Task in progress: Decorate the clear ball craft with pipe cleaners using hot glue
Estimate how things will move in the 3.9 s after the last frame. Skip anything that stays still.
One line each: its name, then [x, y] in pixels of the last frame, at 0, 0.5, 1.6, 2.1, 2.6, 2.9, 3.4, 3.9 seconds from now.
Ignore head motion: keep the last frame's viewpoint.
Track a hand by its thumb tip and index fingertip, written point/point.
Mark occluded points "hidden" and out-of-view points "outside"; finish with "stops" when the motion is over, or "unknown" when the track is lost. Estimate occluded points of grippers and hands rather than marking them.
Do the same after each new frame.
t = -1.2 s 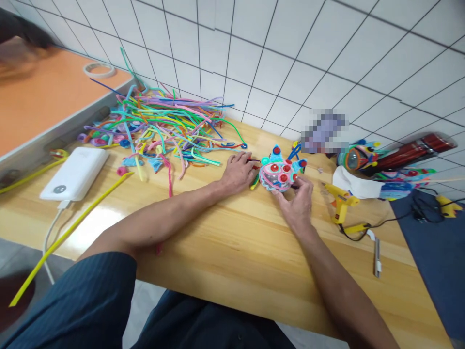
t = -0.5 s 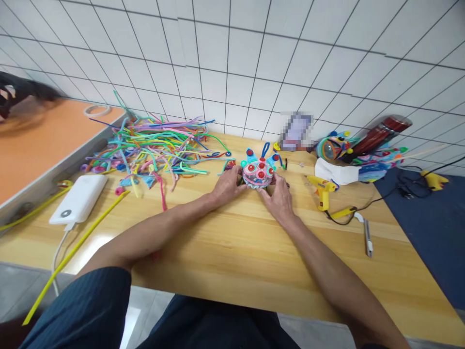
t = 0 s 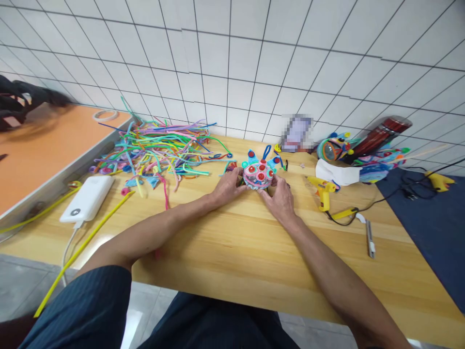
short light green pipe cleaner: [198, 173] [198, 173] [198, 173] [198, 173] [198, 173] [190, 152] [154, 116] [243, 197]
right hand: [259, 189]/[270, 176] [265, 192]/[269, 183] [269, 185]/[278, 177] [215, 241]/[206, 228] [233, 227]/[230, 224] [235, 225]/[232, 224] [237, 221]/[232, 220] [246, 209]/[246, 198]

